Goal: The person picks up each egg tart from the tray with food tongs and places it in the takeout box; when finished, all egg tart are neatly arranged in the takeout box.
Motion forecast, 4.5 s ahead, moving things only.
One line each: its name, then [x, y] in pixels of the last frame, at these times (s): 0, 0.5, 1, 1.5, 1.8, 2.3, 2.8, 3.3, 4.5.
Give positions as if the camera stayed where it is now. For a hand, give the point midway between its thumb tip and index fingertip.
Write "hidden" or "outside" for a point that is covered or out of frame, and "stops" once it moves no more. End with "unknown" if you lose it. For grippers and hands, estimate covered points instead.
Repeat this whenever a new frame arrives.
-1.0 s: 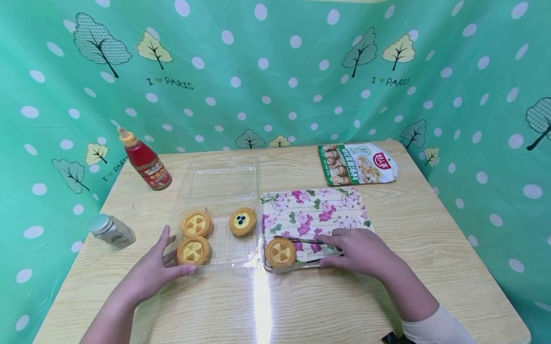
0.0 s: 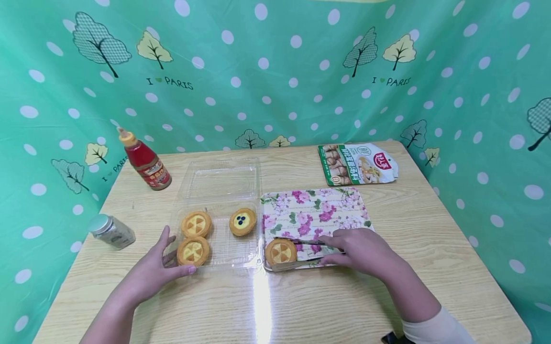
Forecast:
metal food tongs: [313, 252] [314, 247] [316, 233] [305, 226] [290, 227] [273, 234] [265, 239] [265, 238] [303, 212]
egg tart with triangle pattern: [281, 253] [282, 246] [283, 230] [273, 223] [259, 226] [242, 237] [235, 243] [236, 249] [236, 249]
right hand: [317, 253] [318, 248] [322, 235] [312, 228] [298, 229] [279, 235] [270, 240] [269, 240] [312, 216]

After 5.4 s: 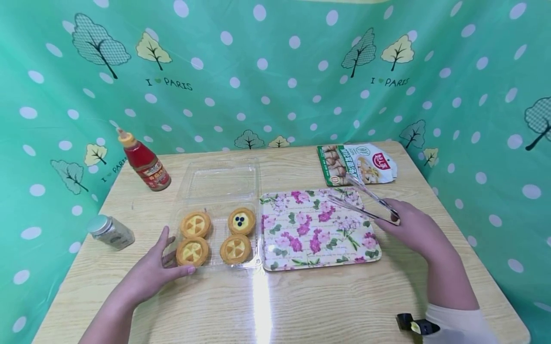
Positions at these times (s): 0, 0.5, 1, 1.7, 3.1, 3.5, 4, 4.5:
metal food tongs: [368, 203] [394, 205] [394, 211] [392, 222] hidden [393, 226] stops
right hand: [376, 211] [404, 212] [406, 220] [399, 231] [329, 174] [281, 173] [252, 195] [251, 193]

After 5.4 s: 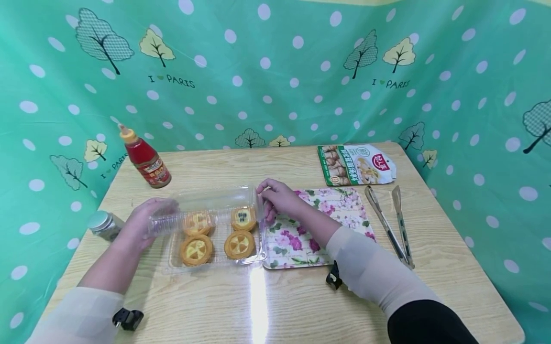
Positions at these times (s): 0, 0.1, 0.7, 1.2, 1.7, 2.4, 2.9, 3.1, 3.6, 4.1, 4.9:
right hand: [255, 194] [254, 192] [253, 197] [254, 198] [254, 198] [259, 227] [259, 236] [258, 234] stops

